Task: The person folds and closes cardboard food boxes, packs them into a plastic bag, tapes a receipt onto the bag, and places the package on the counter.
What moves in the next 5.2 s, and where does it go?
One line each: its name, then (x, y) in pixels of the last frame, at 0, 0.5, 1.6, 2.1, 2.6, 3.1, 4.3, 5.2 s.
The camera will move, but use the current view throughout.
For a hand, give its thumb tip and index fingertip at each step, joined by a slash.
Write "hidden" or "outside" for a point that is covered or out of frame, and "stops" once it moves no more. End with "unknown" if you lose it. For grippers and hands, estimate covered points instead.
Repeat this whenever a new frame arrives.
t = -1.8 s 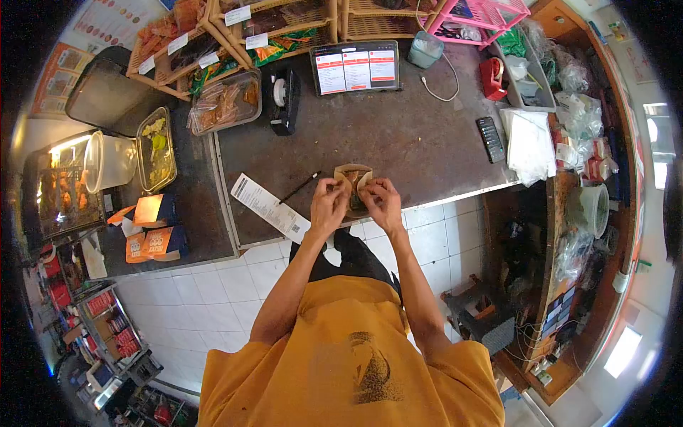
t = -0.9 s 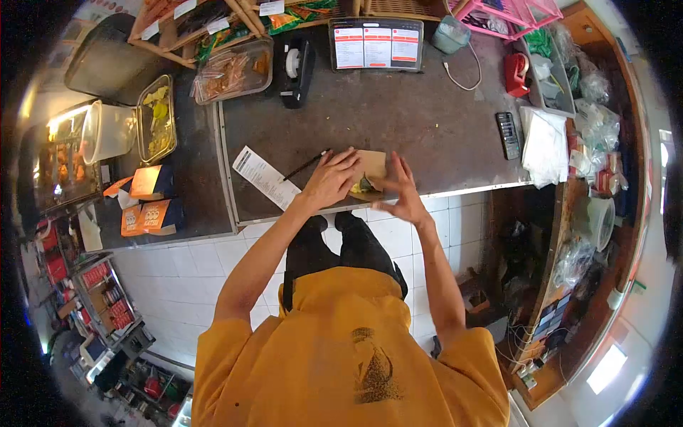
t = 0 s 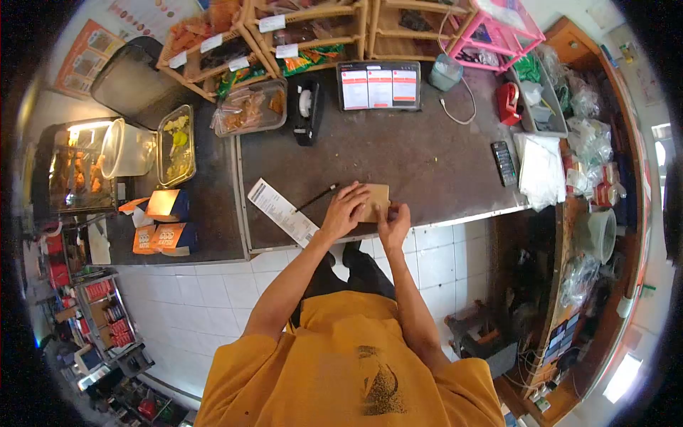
right hand: (376, 208)/(390, 209) (375, 207)/(379, 207) (373, 204)/(376, 202) (373, 203)/(377, 203) (377, 202)/(379, 203) (379, 199)/(390, 194) (380, 208)/(395, 194) (383, 201)/(385, 202)

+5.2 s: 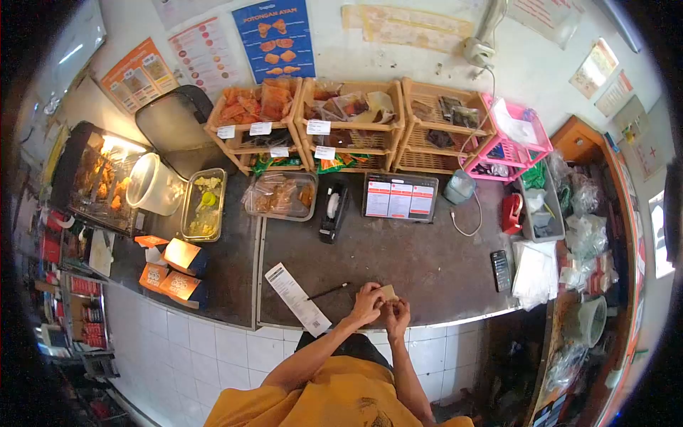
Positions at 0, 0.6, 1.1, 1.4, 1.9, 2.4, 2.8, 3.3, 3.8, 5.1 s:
strip of clear tape: hidden hidden hidden hidden (316, 267) (318, 272) (339, 283) (382, 303) (379, 301) hidden
left hand: (378, 302)/(381, 300) (379, 300)/(372, 280) (326, 249)/(328, 246) (322, 239)/(331, 244) (322, 235)/(331, 243) (327, 241)/(328, 244) (334, 254)/(331, 254) (374, 285)/(373, 284) (369, 280)/(370, 274) (408, 336)/(407, 337)
right hand: (388, 304)/(389, 304) (386, 310)/(398, 304) (336, 245)/(347, 239) (327, 219)/(331, 226) (305, 292)/(308, 295) (312, 294)/(316, 297) (349, 310)/(349, 311) (387, 324)/(387, 326) (393, 320)/(398, 319) (536, 288)/(536, 283)

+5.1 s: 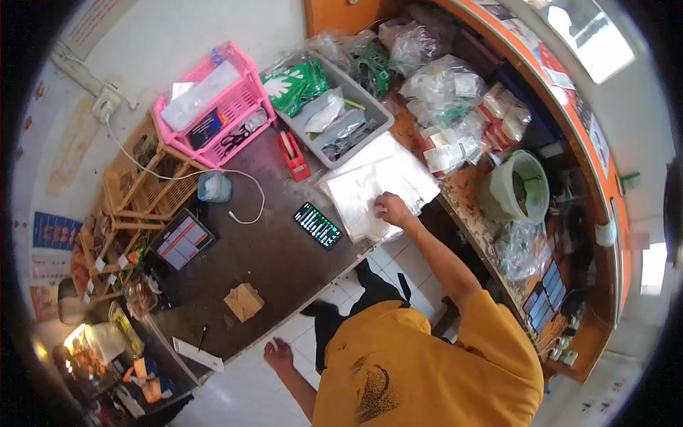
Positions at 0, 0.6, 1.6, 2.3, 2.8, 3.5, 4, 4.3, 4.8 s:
clear plastic bag: (382, 188) (383, 187) (456, 176) (517, 235) (451, 211) (407, 241) (389, 253) (383, 256) (361, 267)
left hand: (265, 343)/(268, 343) (374, 250)/(364, 237) (470, 192)/(431, 133) (456, 228)/(457, 219) (429, 227)/(429, 216) (394, 256)/(386, 248) (401, 259)/(394, 253) (399, 261)/(393, 260) (329, 292)/(320, 290)
right hand: (382, 212)/(379, 206) (401, 179)/(395, 174) (478, 152)/(472, 136) (566, 177)/(553, 160) (499, 181)/(485, 176) (433, 232)/(435, 228) (408, 253)/(407, 249) (426, 221)/(423, 221) (404, 249)/(402, 251)

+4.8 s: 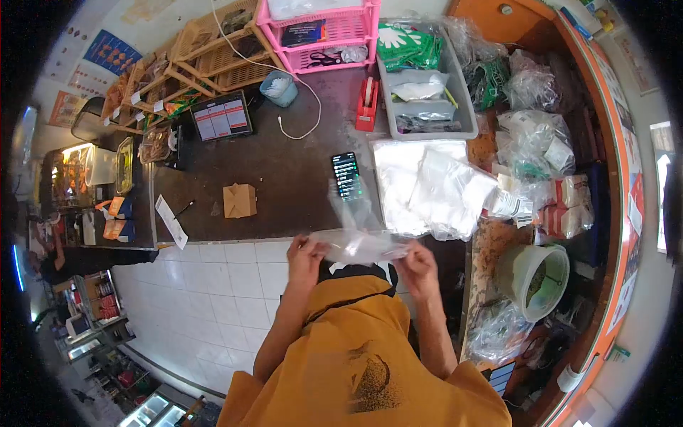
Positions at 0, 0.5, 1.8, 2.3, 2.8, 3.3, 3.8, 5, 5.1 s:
brown cardboard food box: (239, 201) (239, 201) (239, 201) (239, 201) (239, 201) (231, 201) (294, 204) (288, 174) (281, 172)
clear plastic bag: (357, 240) (307, 261) (276, 288) (286, 265) (290, 261) (272, 260) (276, 259) (274, 197) (267, 194)
left hand: (315, 242)/(309, 236) (304, 262)/(300, 257) (263, 300)/(245, 283) (251, 283)/(246, 274) (237, 283)/(231, 274) (237, 285)/(227, 272) (236, 248)/(239, 252) (235, 238)/(225, 226) (228, 238)/(220, 228)
right hand: (406, 252)/(404, 253) (336, 274)/(334, 266) (316, 247)/(319, 209) (317, 241)/(310, 230) (321, 229)/(319, 210) (220, 218)/(210, 200) (282, 221)/(280, 180) (265, 185)/(271, 167) (254, 185)/(256, 169)

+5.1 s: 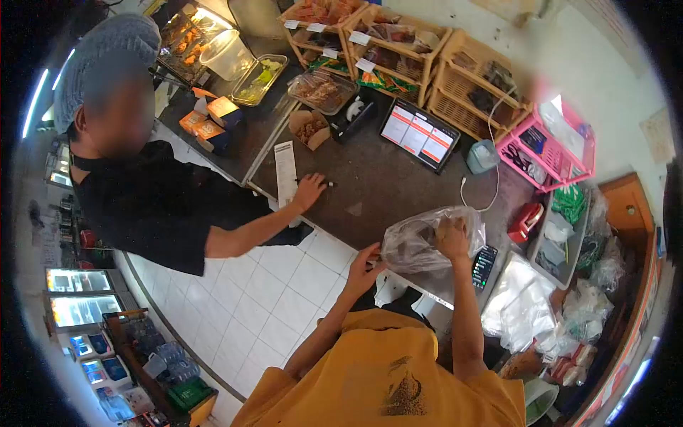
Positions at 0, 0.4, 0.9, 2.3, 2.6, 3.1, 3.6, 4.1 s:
small clear sauce packet: hidden hidden hidden hidden hidden hidden (325, 87) (301, 123)
left hand: (385, 262)/(378, 245) (365, 248)/(365, 240) (357, 256)/(357, 252) (343, 200)/(345, 199) (331, 101)/(332, 101) (348, 99)/(342, 99) (316, 79)/(317, 80) (299, 116)/(294, 116)
right hand: (436, 232)/(443, 219) (422, 276)/(428, 262) (455, 245)/(457, 233) (388, 210)/(392, 200) (391, 187)/(394, 176) (406, 188)/(411, 182) (405, 192)/(409, 183) (390, 202)/(395, 193)

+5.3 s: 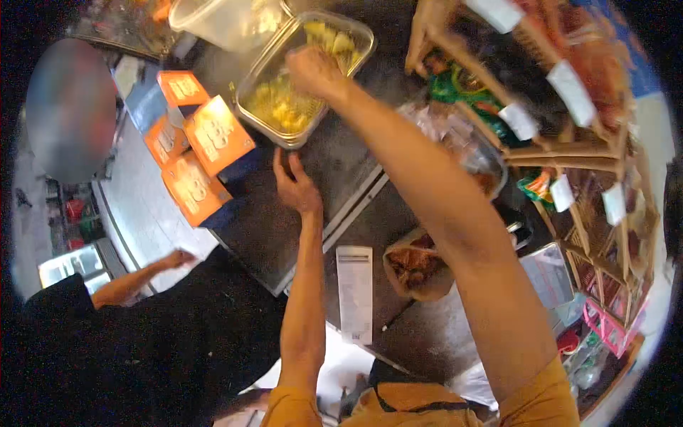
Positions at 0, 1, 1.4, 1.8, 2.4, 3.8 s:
brown cardboard food box: (509, 369) (509, 369) (509, 369) (509, 369) (509, 369) (482, 371)
left hand: (293, 152)/(280, 146) (292, 156)/(281, 148) (300, 294)/(291, 281) (330, 344)/(323, 336) (355, 357)/(352, 349) (487, 369)/(494, 354)
right hand: (296, 75)/(296, 71) (411, 153)/(416, 130) (456, 368)/(457, 357) (433, 382)/(434, 372) (451, 412)/(451, 406) (476, 392)/(504, 376)

